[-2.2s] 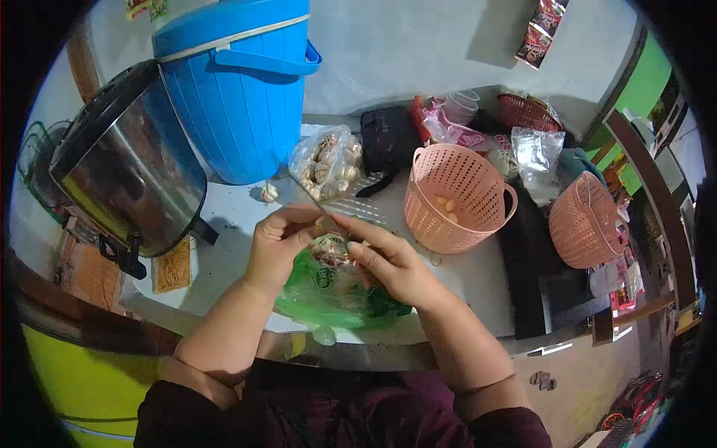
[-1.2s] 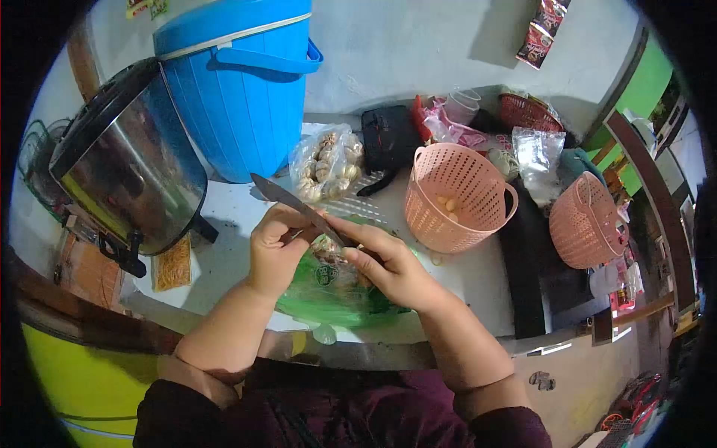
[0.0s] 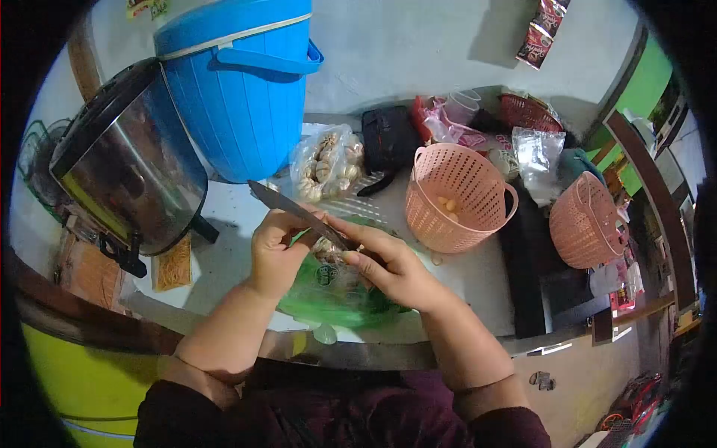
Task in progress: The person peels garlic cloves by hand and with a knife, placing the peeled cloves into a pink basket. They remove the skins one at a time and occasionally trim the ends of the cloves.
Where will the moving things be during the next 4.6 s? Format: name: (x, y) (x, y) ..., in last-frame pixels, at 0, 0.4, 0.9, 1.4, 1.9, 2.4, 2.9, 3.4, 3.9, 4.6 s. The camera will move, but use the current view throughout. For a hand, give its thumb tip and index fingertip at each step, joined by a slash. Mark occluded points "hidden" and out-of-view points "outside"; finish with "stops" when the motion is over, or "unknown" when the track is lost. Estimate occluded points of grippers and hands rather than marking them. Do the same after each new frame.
kitchen knife with wooden handle: (325, 230) (324, 227) (349, 212) (352, 211) (356, 209) (326, 234) (327, 237) (330, 234) (329, 241) (354, 215)
pale garlic clove: (319, 216) (319, 216) (319, 215) (307, 203) (309, 204) (319, 212) (327, 218) (334, 222) (339, 228) (334, 231)
left hand: (316, 234)/(315, 219) (314, 237)/(314, 225) (314, 223)/(313, 210) (297, 208)/(304, 195) (296, 208)/(310, 192) (308, 214)/(320, 200) (318, 222)/(328, 207) (323, 231)/(334, 216) (324, 231)/(339, 221) (324, 229)/(340, 226)
right hand: (349, 258)/(335, 216) (350, 257)/(336, 220) (364, 236)/(349, 206) (371, 232)/(353, 210) (371, 229)/(356, 209) (349, 261)/(350, 206) (345, 262)/(342, 209) (353, 259)/(348, 208) (352, 263)/(343, 214) (367, 241)/(365, 199)

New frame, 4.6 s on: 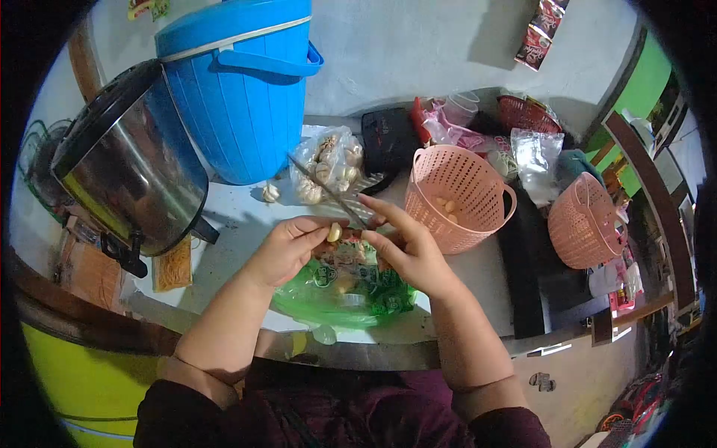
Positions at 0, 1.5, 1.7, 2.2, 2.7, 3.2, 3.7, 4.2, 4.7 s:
kitchen knife with wooden handle: (353, 216) (332, 235) (332, 233) (330, 238) (326, 236) (330, 224) (325, 235) (447, 185) (458, 197)
pale garlic clove: (334, 232) (329, 213) (329, 214) (328, 218) (327, 222) (333, 214) (333, 225) hidden hidden
left hand: (324, 230)/(339, 228) (317, 224)/(328, 200) (317, 225)/(324, 201) (319, 230)/(321, 209) (322, 237)/(323, 218) (319, 232)/(320, 214) (328, 246)/(330, 203) (335, 235)/(339, 191) (364, 233)/(363, 197)
right hand: (366, 242)/(364, 201) (352, 258)/(343, 212) (351, 258)/(343, 211) (349, 260)/(342, 215) (349, 260)/(339, 220) (353, 253)/(348, 211) (349, 258)/(342, 214) (451, 204)/(450, 170) (464, 214)/(456, 187)

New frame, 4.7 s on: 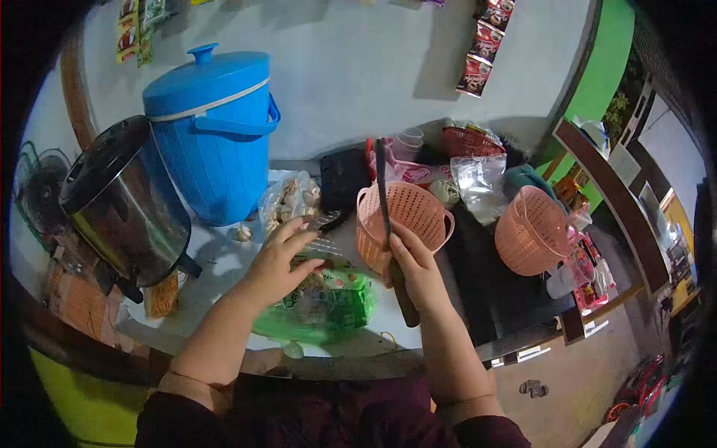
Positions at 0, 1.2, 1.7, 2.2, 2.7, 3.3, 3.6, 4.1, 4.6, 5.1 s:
kitchen knife with wooden handle: (388, 227) (308, 214) (296, 236) (288, 254) (290, 256) (291, 257) (291, 254) (298, 242) (312, 235) (325, 231)
small garlic bulb: (242, 233) (272, 230) (288, 250) (288, 268) (292, 271) (293, 270) (294, 270) (290, 259) (279, 252) (258, 255)
left hand: (315, 263)/(313, 234) (275, 249)/(275, 214) (290, 267)/(290, 240) (293, 274)/(296, 265) (290, 281)/(292, 275) (288, 281)/(295, 272) (286, 283)/(290, 274) (295, 272)/(295, 257) (291, 264)/(288, 238) (259, 250)/(258, 226)
right hand: (392, 241)/(388, 219) (299, 235)/(308, 219) (292, 259)/(305, 239) (298, 269)/(311, 253) (303, 272)/(309, 257) (306, 274)/(310, 258) (307, 273)/(311, 261) (301, 258)/(307, 250) (308, 256)/(307, 245) (320, 247)/(320, 237)

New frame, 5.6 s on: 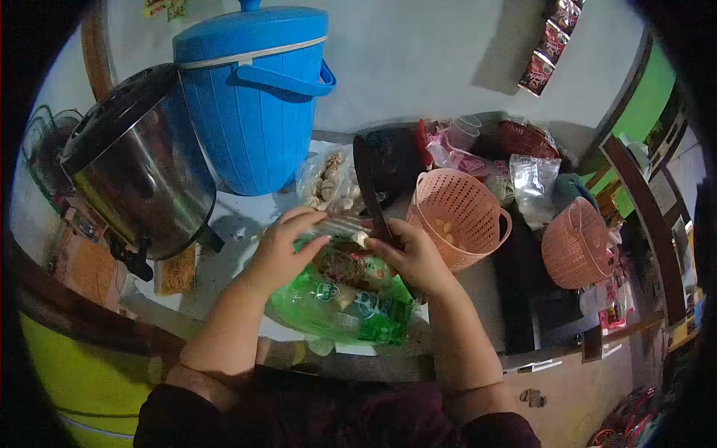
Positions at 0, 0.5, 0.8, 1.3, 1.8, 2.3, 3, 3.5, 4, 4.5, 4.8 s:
kitchen knife with wooden handle: (378, 218) (359, 231) (380, 219) (366, 216) (369, 229) (392, 220) (394, 219) (378, 227) (371, 230) (377, 230) (379, 226)
small garlic bulb: (275, 239) (252, 240) stops
garlic clove with papery skin: (362, 239) (348, 242) (368, 229) (359, 232) (353, 236) (368, 222) (371, 223) (352, 234) (345, 239) (337, 238) hidden
clear and green printed plastic wrapper: (353, 298) (353, 298) (367, 303) (358, 265) (351, 262) (343, 232) (321, 202) (321, 202) (321, 202) (334, 201) (323, 203)
green plastic bag with peels: (337, 305) (337, 305) (327, 284) (333, 281) stops
left hand: (322, 243)/(324, 213) (337, 254)/(336, 243) (351, 328)/(363, 307) (348, 277)/(355, 244) (324, 270)/(337, 241) (319, 238)/(320, 215) (306, 227)/(296, 189) (343, 253)/(344, 226) (345, 254)/(351, 242) (331, 244)/(332, 232) (321, 245)/(325, 233)
right hand: (368, 245)/(368, 236) (353, 254)/(355, 237) (373, 238)/(375, 225) (367, 239)/(372, 226) (355, 240)/(358, 239) (371, 230)/(375, 218) (375, 231)/(376, 218) (361, 238)/(359, 229) (351, 247)/(351, 232) (361, 238)/(365, 229) (364, 236)/(368, 228)

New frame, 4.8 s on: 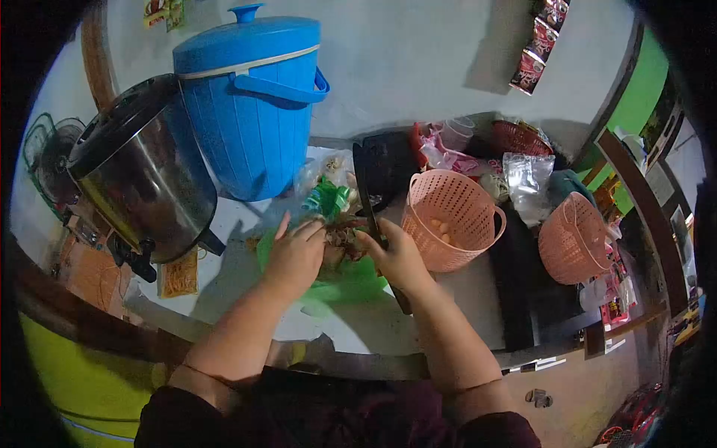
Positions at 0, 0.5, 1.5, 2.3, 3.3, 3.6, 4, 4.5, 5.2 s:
kitchen knife with wooden handle: (373, 226) (371, 224) (369, 224) (368, 221) (322, 232) (324, 228) (334, 223) (339, 233) (348, 221)
garlic clove with papery skin: hidden hidden (324, 231) (323, 233) hidden hidden (329, 228) (316, 222) (304, 212)
clear and green printed plastic wrapper: (319, 205) (252, 179) (248, 210) stops
left hand: (318, 246)/(323, 234) (268, 213)/(264, 200) (322, 237)/(321, 229) (324, 238)/(320, 233) (319, 241)/(324, 226) (317, 242)/(319, 228) (323, 240)/(322, 225) (315, 226)/(325, 221) (298, 214)/(308, 213)
right hand: (359, 236)/(363, 228) (359, 238)/(364, 231) (370, 225)/(364, 238) (372, 233)/(373, 230) (340, 257)/(338, 220) (340, 252)/(335, 219) (347, 246)/(340, 217) (350, 243)/(335, 229) (354, 234)/(351, 217)

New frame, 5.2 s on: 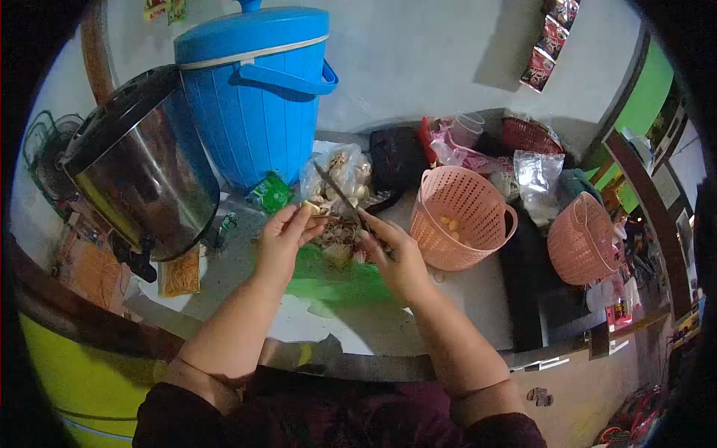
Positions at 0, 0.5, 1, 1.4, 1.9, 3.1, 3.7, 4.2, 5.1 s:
kitchen knife with wooden handle: (358, 218) (361, 226) (371, 238) (356, 237) (345, 239) (349, 225) (347, 227) (329, 235) (345, 231)
garlic clove with papery skin: (311, 208) (321, 209) (317, 213) (316, 211) (317, 209) (331, 224) (325, 216) (327, 218) (330, 225)
left hand: (306, 210)/(315, 210) (313, 216)/(323, 203) (314, 216)/(324, 205) (312, 213)/(324, 202) (310, 214)/(319, 205) (321, 226)/(331, 212) (312, 218)/(321, 209) (315, 225)/(324, 216) (313, 224)/(321, 221)
right hand: (364, 232)/(362, 214) (371, 228)/(357, 245) (378, 225)/(367, 240) (371, 241)/(353, 227) (351, 257)/(345, 219) (360, 237)/(349, 218) (357, 244)/(351, 225) (344, 261)/(340, 222) (354, 247)/(346, 219)

